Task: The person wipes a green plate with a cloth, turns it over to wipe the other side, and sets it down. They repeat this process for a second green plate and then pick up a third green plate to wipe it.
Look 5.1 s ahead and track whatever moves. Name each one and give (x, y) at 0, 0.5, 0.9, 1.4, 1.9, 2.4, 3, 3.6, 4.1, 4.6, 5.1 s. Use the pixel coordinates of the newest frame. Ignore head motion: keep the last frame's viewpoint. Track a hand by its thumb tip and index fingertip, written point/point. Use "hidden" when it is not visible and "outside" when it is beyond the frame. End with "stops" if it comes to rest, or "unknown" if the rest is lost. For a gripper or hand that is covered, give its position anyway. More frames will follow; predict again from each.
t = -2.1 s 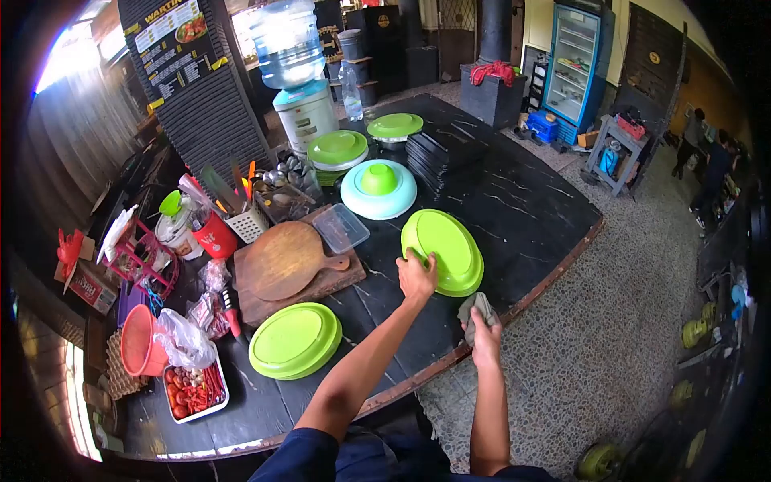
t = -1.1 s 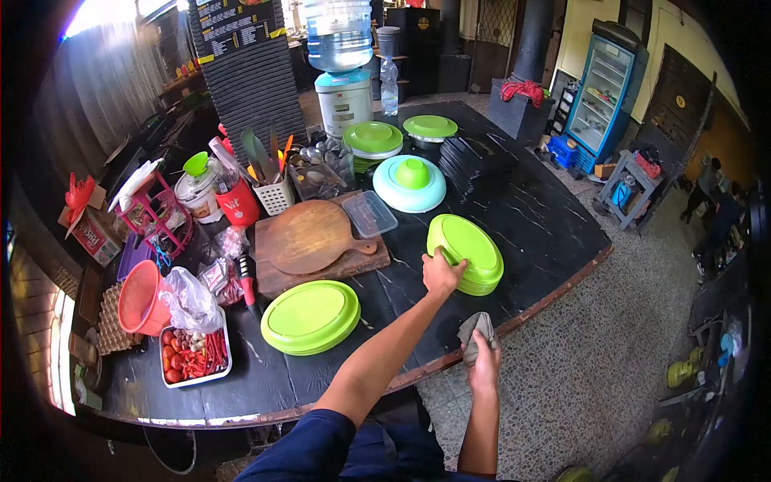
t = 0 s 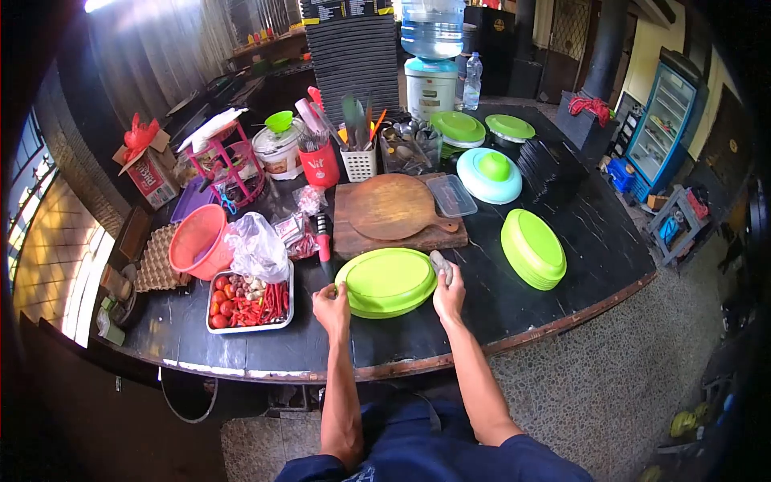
gray cloth: (441, 265) (448, 268) (440, 253) (369, 273) (460, 266) (384, 291) (455, 262) (368, 295) (447, 265) (389, 268) (431, 279)
green oval plate: (385, 278) (385, 279) (391, 282) (415, 288) (389, 274) (398, 276) (397, 281) (403, 281) (385, 273) (410, 284) (392, 275)
left hand: (342, 284)/(332, 286) (325, 273)/(341, 270) (334, 263)/(355, 258) (346, 274)/(361, 267) (317, 270)/(339, 257) (334, 271)/(354, 265) (338, 264)/(360, 261) (337, 269)/(357, 267) (315, 271)/(337, 262) (353, 268)/(369, 265) (325, 269)/(347, 262)
right hand: (442, 268)/(446, 261) (447, 274)/(452, 266) (445, 262)/(448, 247) (373, 299)/(362, 281) (465, 273)/(466, 259) (392, 313)/(375, 292) (459, 267)/(458, 253) (374, 317)/(359, 298) (454, 279)/(451, 261) (390, 287)/(381, 268) (436, 298)/(426, 280)

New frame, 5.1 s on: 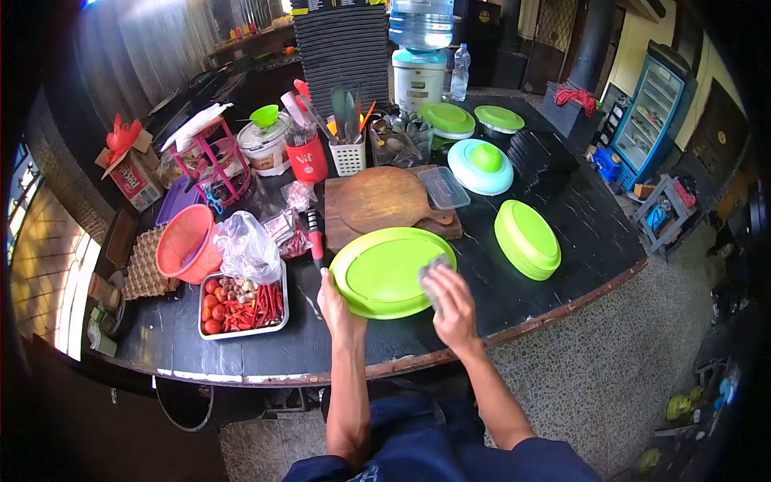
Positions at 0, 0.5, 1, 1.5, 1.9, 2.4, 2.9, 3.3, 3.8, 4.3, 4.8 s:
gray cloth: (434, 275) (387, 288) (449, 256) (396, 302) (508, 282) (557, 306) (575, 263) (578, 280) (559, 287) (454, 260) (437, 267)
green oval plate: (393, 272) (401, 273) (393, 275) (396, 274) (416, 287) (503, 285) (536, 236) (530, 235) stops
left hand: (323, 269)/(345, 260) (334, 272)/(353, 266) (328, 267)/(349, 260) (328, 271)/(349, 265) (354, 264)/(372, 257) (473, 252)/(483, 252) (536, 251)/(533, 256) (526, 252)/(526, 260) (495, 246)/(491, 252) (336, 282)/(324, 285) (329, 273)/(338, 271)
right hand: (438, 293)/(429, 276) (391, 306)/(379, 285) (453, 263)/(453, 242) (400, 312)/(392, 301) (517, 280)/(521, 272) (551, 301)/(551, 294) (569, 256)/(573, 253) (584, 273)/(585, 274) (568, 279)/(568, 277) (457, 259)/(461, 253) (439, 268)/(439, 258)

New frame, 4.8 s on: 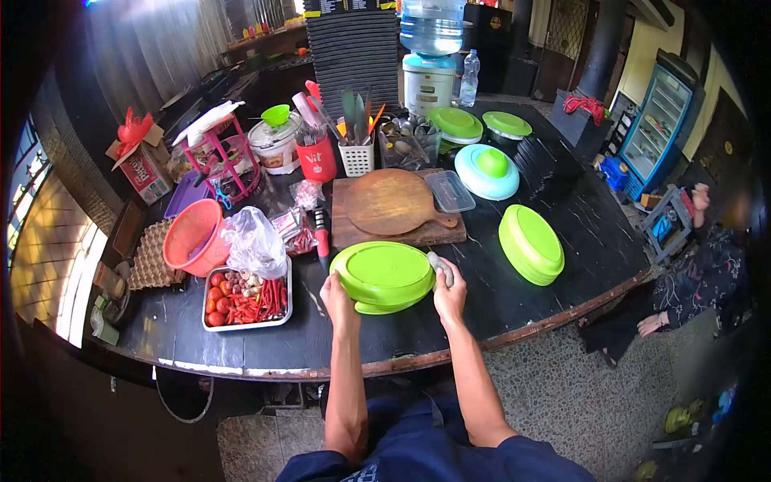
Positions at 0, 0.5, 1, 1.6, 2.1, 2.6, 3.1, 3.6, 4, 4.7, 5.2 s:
gray cloth: (440, 268) (417, 255) (392, 289) (367, 303) (409, 260) (373, 293) (418, 296) hidden hidden hidden (441, 352)
green oval plate: (383, 272) (392, 262) (367, 272) (381, 276) (379, 283) (374, 279) (378, 281) (383, 282) (377, 281) stops
left hand: (334, 269)/(343, 268) (335, 267)/(355, 258) (303, 270)/(325, 261) (316, 269)/(340, 263) (323, 266)/(347, 264) (308, 270)/(331, 263) (313, 268)/(335, 262) (319, 267)/(339, 266) (314, 267)/(337, 264) (327, 269)/(351, 266) (310, 266)/(331, 261)
right hand: (441, 268)/(442, 259) (418, 263)/(419, 243) (411, 305)/(393, 288) (383, 318)/(363, 303) (419, 268)/(413, 250) (390, 309)/(370, 295) (432, 299)/(438, 295) (396, 334)/(408, 323) (415, 302)/(424, 306) (433, 325)/(441, 328) (431, 319)/(435, 310)

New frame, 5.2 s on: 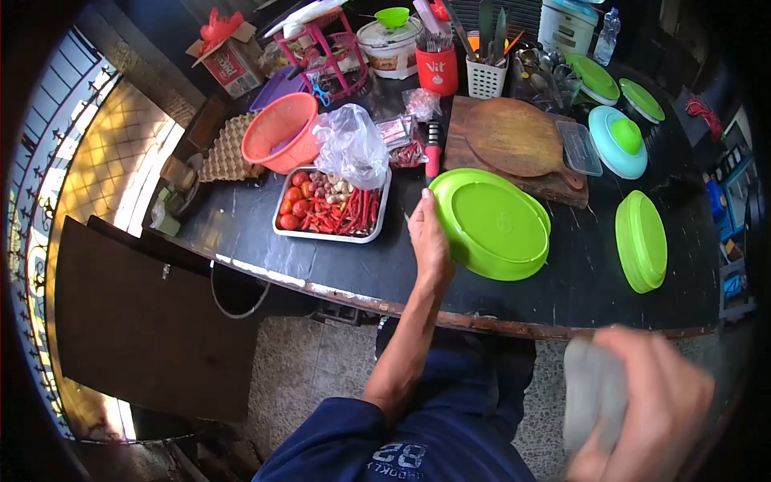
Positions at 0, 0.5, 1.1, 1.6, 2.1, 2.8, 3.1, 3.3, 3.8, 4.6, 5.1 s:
gray cloth: (593, 392) (530, 198) (510, 245) (539, 210) (552, 240) (501, 251) (598, 244) (599, 244) (574, 283) (492, 252) (530, 281)
green oval plate: (489, 224) (510, 234) (492, 217) (520, 232) (491, 212) (513, 226) (504, 225) (513, 230) (505, 248) (526, 238) (529, 256)
left hand: (423, 189)/(449, 189) (462, 200)/(494, 205) (410, 199)/(442, 192) (455, 211)/(485, 210) (400, 202)/(430, 188) (426, 205)/(456, 199) (415, 195)/(447, 192) (424, 195)/(453, 194) (438, 220)/(470, 198) (471, 206)/(489, 193) (488, 209)/(498, 209)
right hand: (600, 343)/(608, 332) (536, 213)/(534, 183) (508, 270)/(500, 251) (535, 234)/(538, 201) (551, 262)/(556, 240) (500, 282)/(494, 258) (608, 252)/(612, 238) (598, 245)/(595, 229) (576, 294)/(573, 285) (496, 272)/(484, 251) (517, 287)/(524, 269)

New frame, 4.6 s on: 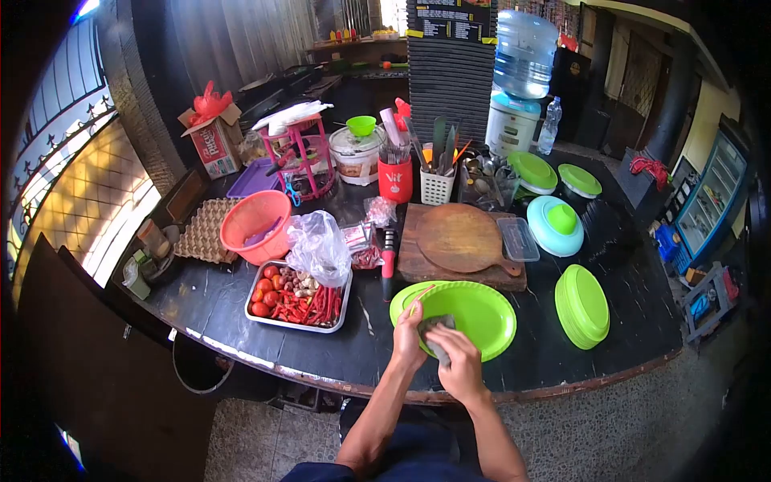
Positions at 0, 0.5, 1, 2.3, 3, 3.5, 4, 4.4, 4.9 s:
gray cloth: (437, 334) (468, 351) (499, 318) (548, 334) (525, 355) (589, 377) (604, 351) (598, 356) (557, 371)
green oval plate: (465, 321) (469, 334) (491, 354) (488, 307) (549, 314) (574, 324) (593, 306) (588, 303) (585, 303)
left hand: (419, 300)/(433, 289) (432, 301)/(442, 301) (452, 305)/(469, 312) (427, 299)/(442, 293) (498, 296)/(518, 302) (560, 276)/(568, 286) (583, 267)/(570, 270) (581, 275)/(569, 267) (488, 308)/(488, 304)
right hand: (442, 349)/(430, 333) (459, 357)/(461, 342) (493, 337)/(490, 318) (555, 335)/(563, 328) (526, 363)/(534, 352) (599, 365)/(600, 361) (610, 340)/(614, 340) (603, 354)/(609, 351) (561, 368)/(563, 362)

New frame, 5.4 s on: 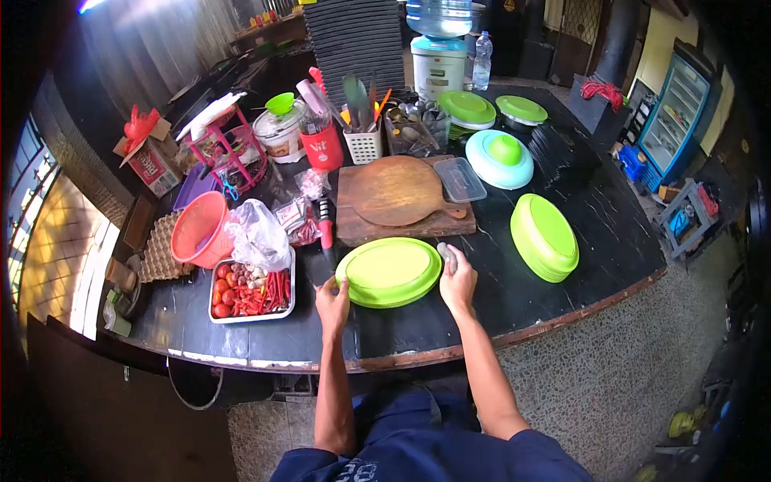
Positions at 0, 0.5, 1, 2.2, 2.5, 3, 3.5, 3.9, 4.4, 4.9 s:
gray cloth: (447, 255) (447, 260) (451, 254) (421, 263) (432, 231) (367, 291) (434, 237) (371, 264) (417, 273) (388, 258)
green oval plate: (388, 269) (392, 267) (387, 267) (396, 249) (397, 257) (377, 256) (393, 267) (403, 273) (387, 257) (412, 266)
left hand: (344, 279)/(336, 277) (333, 271)/(332, 273) (314, 267)/(338, 260) (317, 270)/(335, 257) (324, 267)/(344, 257) (302, 271)/(322, 259) (320, 269)/(341, 259) (335, 270)/(354, 262) (312, 272)/(334, 256) (337, 270)/(355, 257)
right hand: (448, 258)/(450, 245) (445, 263)/(447, 252) (453, 259)/(455, 243) (424, 282)/(410, 269) (439, 248)/(429, 222) (374, 314)/(357, 296) (440, 246)/(432, 227) (373, 283)/(355, 265) (422, 292)/(407, 276) (385, 278)/(371, 253)

